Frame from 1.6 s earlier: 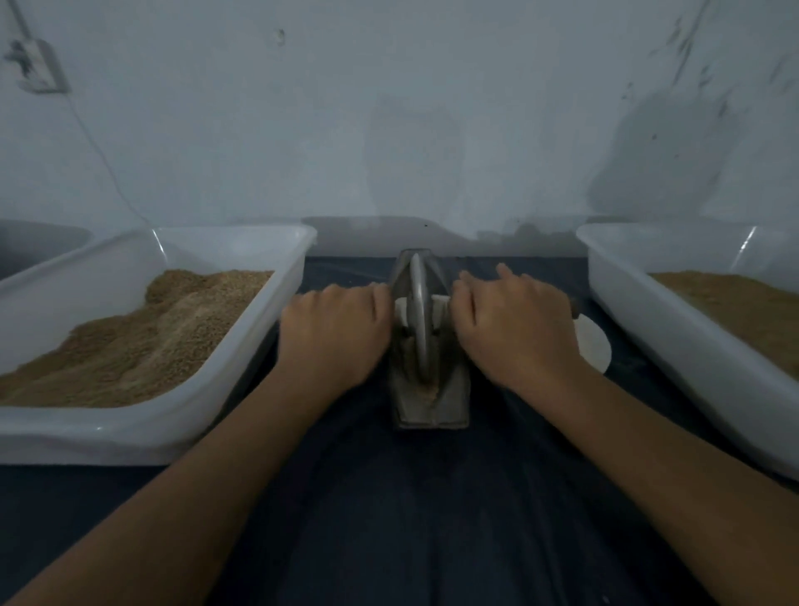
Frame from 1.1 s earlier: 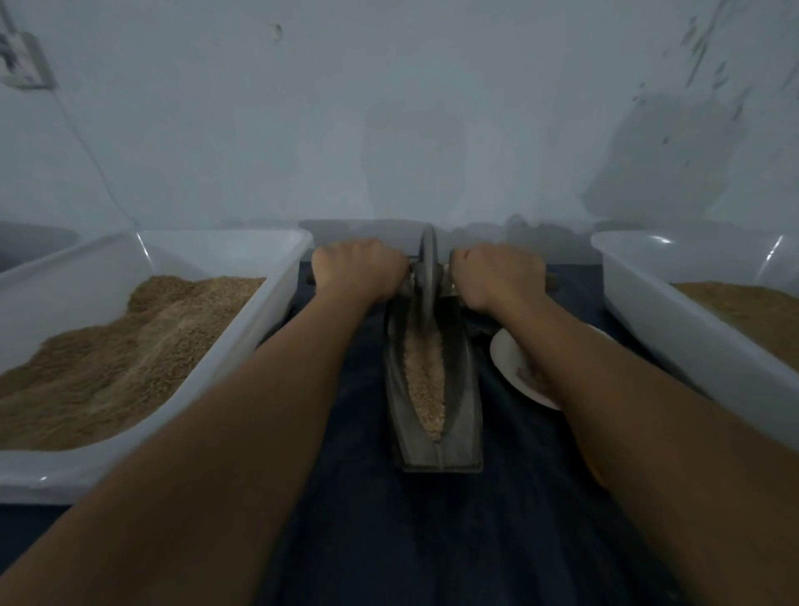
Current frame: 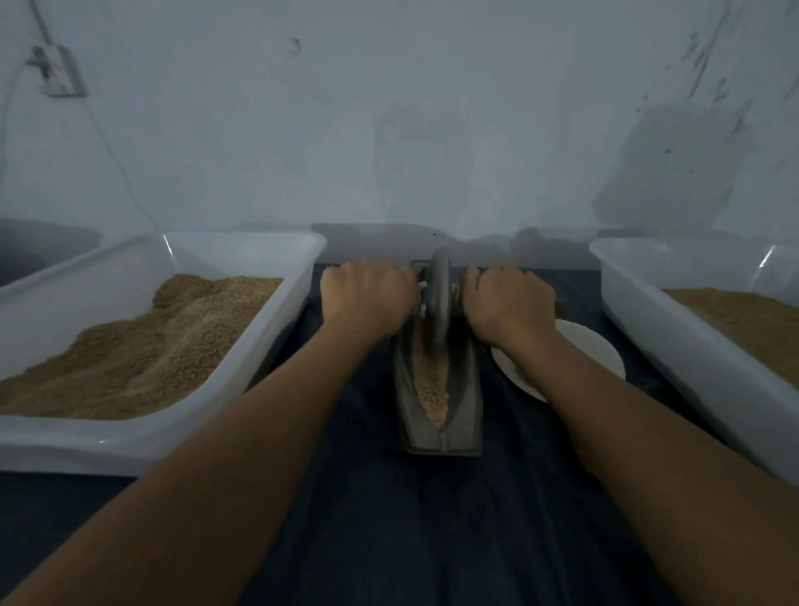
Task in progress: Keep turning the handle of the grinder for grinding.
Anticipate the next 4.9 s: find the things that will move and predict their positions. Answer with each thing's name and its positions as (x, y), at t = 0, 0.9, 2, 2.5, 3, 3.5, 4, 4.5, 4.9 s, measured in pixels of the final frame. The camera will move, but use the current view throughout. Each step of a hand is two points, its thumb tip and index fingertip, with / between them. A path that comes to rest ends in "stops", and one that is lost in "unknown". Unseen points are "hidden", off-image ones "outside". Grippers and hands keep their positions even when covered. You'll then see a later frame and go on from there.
metal grinding wheel with handles: (438, 297) (427, 300) (419, 331) (430, 312) (419, 338) (434, 294) (429, 344) (425, 291) (415, 349)
left hand: (394, 279)/(388, 297) (384, 290)/(373, 301) (376, 317)/(366, 352) (386, 293)/(372, 311) (381, 336)/(367, 348) (382, 278)/(376, 277) (370, 318)/(351, 358) (380, 268)/(366, 280) (366, 344)/(353, 370)
right hand: (480, 276)/(485, 301) (474, 275)/(482, 303) (471, 300)/(485, 333) (477, 286)/(483, 311) (473, 323)/(478, 330) (486, 284)/(489, 287) (499, 308)/(521, 350) (486, 266)/(483, 290) (483, 311)/(491, 330)

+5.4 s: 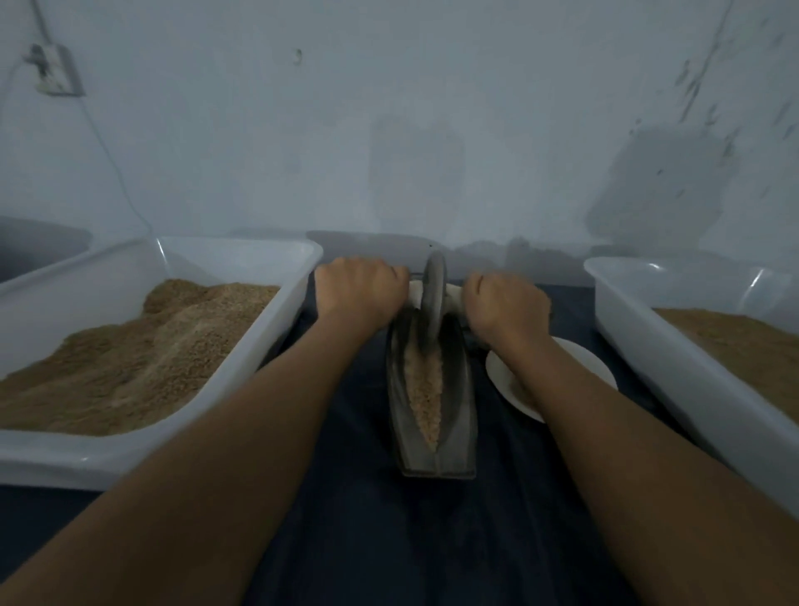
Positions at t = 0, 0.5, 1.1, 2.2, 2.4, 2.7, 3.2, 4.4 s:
metal grinding wheel with handles: (433, 297) (439, 357) (416, 314) (425, 345) (414, 341) (428, 295) (411, 351) (425, 324)
left hand: (383, 276)/(377, 282) (382, 323)/(365, 352) (373, 309)/(364, 314) (377, 349)/(365, 358) (364, 358)/(354, 358) (384, 273)/(369, 280) (367, 349)/(355, 371) (367, 315)/(362, 319)
right hand: (486, 281)/(488, 300) (494, 339)/(512, 382) (464, 286)/(479, 313) (481, 314)/(495, 344) (476, 297)/(488, 331) (473, 277)/(479, 292) (477, 305)/(495, 345) (469, 293)/(485, 318)

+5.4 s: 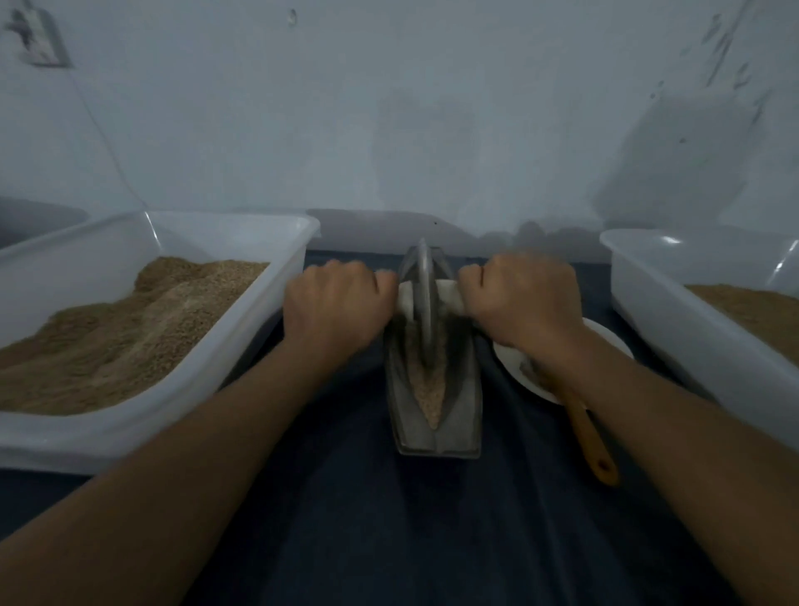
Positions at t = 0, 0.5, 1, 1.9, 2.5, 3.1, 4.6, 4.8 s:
metal grinding wheel with handles: (426, 300) (425, 278) (421, 312) (423, 314) (419, 267) (429, 315) (437, 284) (423, 269)
left hand: (356, 295)/(354, 299) (382, 264)/(375, 271) (343, 327)/(342, 326) (359, 293)/(356, 327) (382, 262)/(372, 281) (362, 295)/(360, 325) (389, 250)/(371, 272) (384, 255)/(377, 258)
right hand: (474, 263)/(498, 295) (467, 273)/(470, 283) (485, 270)/(504, 314) (488, 274)/(504, 321) (456, 256)/(467, 278) (499, 279)/(512, 332) (476, 276)/(488, 284) (470, 268)/(472, 276)

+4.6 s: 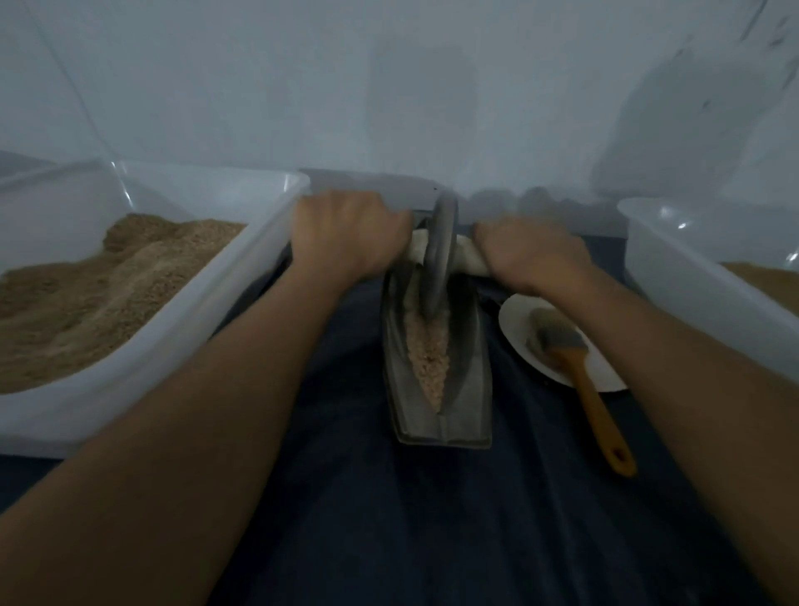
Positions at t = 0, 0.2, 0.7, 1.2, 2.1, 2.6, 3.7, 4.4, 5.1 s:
metal grinding wheel with handles: (439, 251) (424, 235) (436, 290) (431, 229) (431, 258) (441, 265) (449, 254) (436, 271) (424, 289)
left hand: (388, 211)/(367, 236) (381, 217)/(374, 221) (358, 277)/(350, 298) (365, 223)/(367, 227) (349, 242)/(350, 267) (359, 219)/(364, 265) (390, 215)/(386, 226) (351, 241)/(355, 269) (358, 274)/(345, 297)
right hand: (482, 244)/(495, 253) (476, 235)/(478, 244) (511, 257)/(525, 310) (476, 224)/(478, 239) (487, 222)/(506, 265) (506, 247)/(514, 283) (496, 237)/(509, 261) (499, 245)/(517, 287) (501, 246)/(519, 294)

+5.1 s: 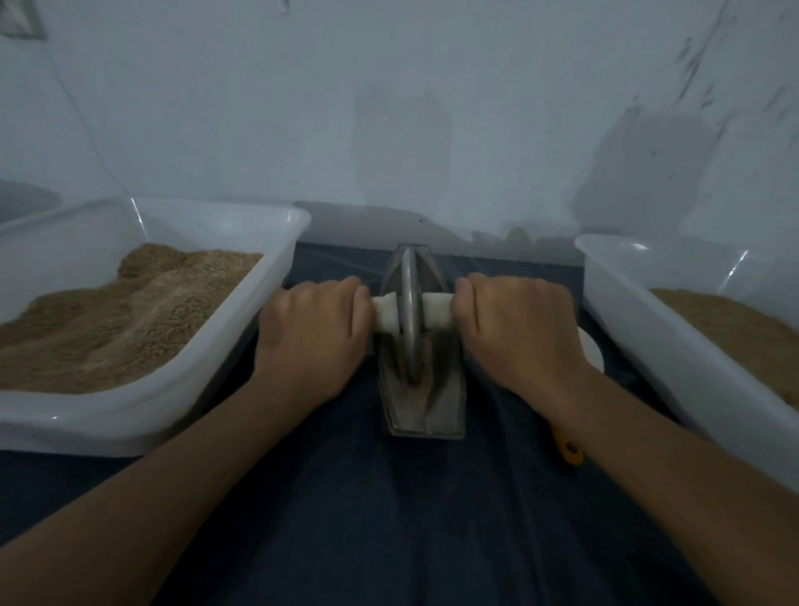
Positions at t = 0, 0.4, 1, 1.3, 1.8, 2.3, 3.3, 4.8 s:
metal grinding wheel with handles: (411, 312) (418, 294) (422, 294) (409, 316) (411, 271) (406, 315) (411, 304) (412, 307)
left hand: (356, 300)/(345, 319) (339, 292)/(342, 301) (359, 283)/(353, 293) (357, 293)/(348, 321) (365, 263)/(361, 263) (353, 304)/(344, 323) (352, 301)/(350, 299) (345, 299)/(348, 308)
right hand: (472, 278)/(489, 316) (469, 267)/(478, 291) (475, 275)/(483, 295) (473, 282)/(494, 326) (462, 269)/(462, 265) (476, 278)/(489, 317) (470, 276)/(485, 310) (479, 275)/(494, 324)

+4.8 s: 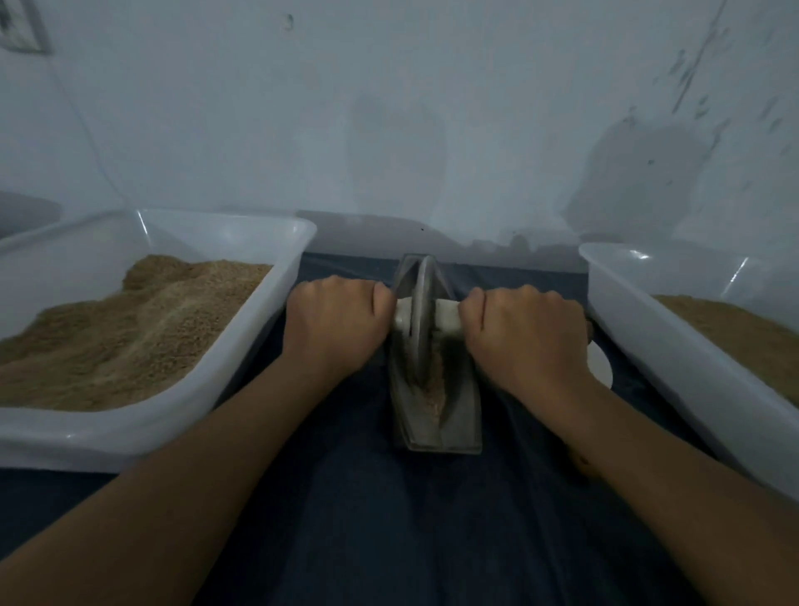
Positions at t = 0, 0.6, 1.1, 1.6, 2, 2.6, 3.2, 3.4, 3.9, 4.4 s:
metal grinding wheel with handles: (422, 317) (426, 294) (438, 321) (419, 283) (424, 317) (426, 286) (431, 327) (419, 328) (422, 283) (414, 331)
left hand: (354, 309)/(357, 318) (366, 283)/(363, 288) (384, 313)/(377, 316) (372, 271)/(365, 268) (366, 315)/(364, 320) (378, 265)/(371, 264) (372, 300)/(361, 326) (363, 309)/(356, 335) (372, 268)/(368, 267) (363, 318)/(354, 340)
right hand: (490, 284)/(505, 333) (469, 265)/(485, 300) (488, 299)/(504, 334) (463, 254)/(482, 280) (497, 298)/(497, 327) (463, 267)/(473, 285) (493, 303)/(507, 344) (490, 291)/(505, 332) (461, 277)/(470, 284) (480, 286)/(497, 325)

